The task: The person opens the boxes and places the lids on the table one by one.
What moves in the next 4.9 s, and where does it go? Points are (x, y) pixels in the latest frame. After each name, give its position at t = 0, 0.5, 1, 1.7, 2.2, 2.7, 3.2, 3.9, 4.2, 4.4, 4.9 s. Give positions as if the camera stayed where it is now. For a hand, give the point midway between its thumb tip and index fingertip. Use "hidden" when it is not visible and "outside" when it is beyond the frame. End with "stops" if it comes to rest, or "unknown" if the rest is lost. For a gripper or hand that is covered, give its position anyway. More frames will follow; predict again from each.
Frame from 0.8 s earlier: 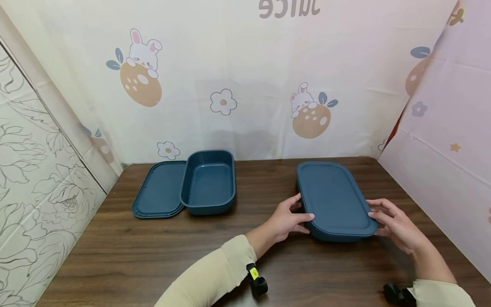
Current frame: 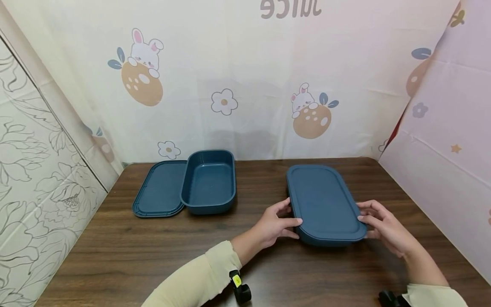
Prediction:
dark blue plastic box: (324, 210) (316, 211) (307, 212) (297, 214) (288, 215) (280, 216) stops
dark blue plastic lid: (325, 202) (317, 203) (307, 204) (298, 207) (288, 209) (280, 209) stops
left hand: (306, 211) (294, 209) (285, 210) (273, 212) (263, 213) (255, 214) (253, 216) (254, 221) (252, 228) (249, 233) (249, 231)
right hand: (366, 212) (358, 213) (348, 215) (338, 217) (328, 217) (320, 218) (317, 220) (318, 220) (322, 220) (323, 219) (321, 224)

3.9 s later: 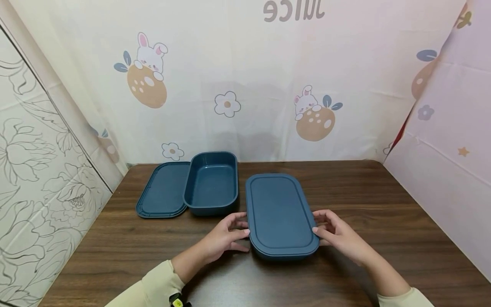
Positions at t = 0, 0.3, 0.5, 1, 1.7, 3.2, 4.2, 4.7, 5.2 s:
dark blue plastic lid: (280, 214) (280, 214) (280, 214) (280, 214) (280, 214) (280, 212) (285, 206) (290, 204) (296, 199)
left hand: (256, 223) (254, 230) (251, 235) (250, 233) (269, 250) (269, 246) (277, 231) (266, 228) (257, 227)
right hand: (321, 222) (325, 223) (326, 222) (323, 227) (305, 250) (295, 252) (310, 239) (319, 235) (325, 231)

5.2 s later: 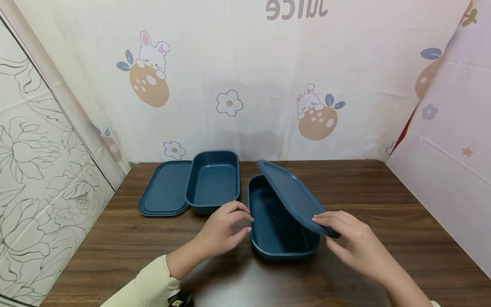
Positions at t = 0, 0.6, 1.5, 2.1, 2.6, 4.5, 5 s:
dark blue plastic box: (282, 217) (282, 217) (282, 217) (281, 216) (282, 216) (312, 194) (319, 189)
dark blue plastic lid: (298, 198) (306, 191) (320, 184) (335, 182) (344, 188) hidden hidden
left hand: (259, 226) (254, 230) (256, 222) (259, 220) (261, 221) (294, 200) (302, 193)
right hand: (327, 231) (343, 225) (357, 217) (369, 210) (380, 213) unknown

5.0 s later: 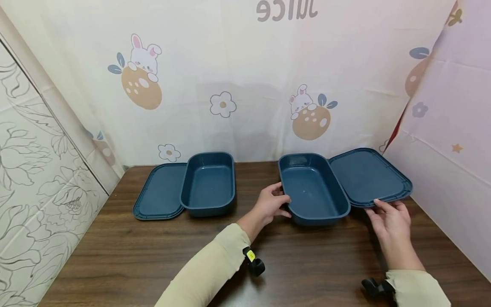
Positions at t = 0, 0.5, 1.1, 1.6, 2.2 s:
dark blue plastic lid: hidden (367, 178) (367, 180) (363, 184) (361, 186)

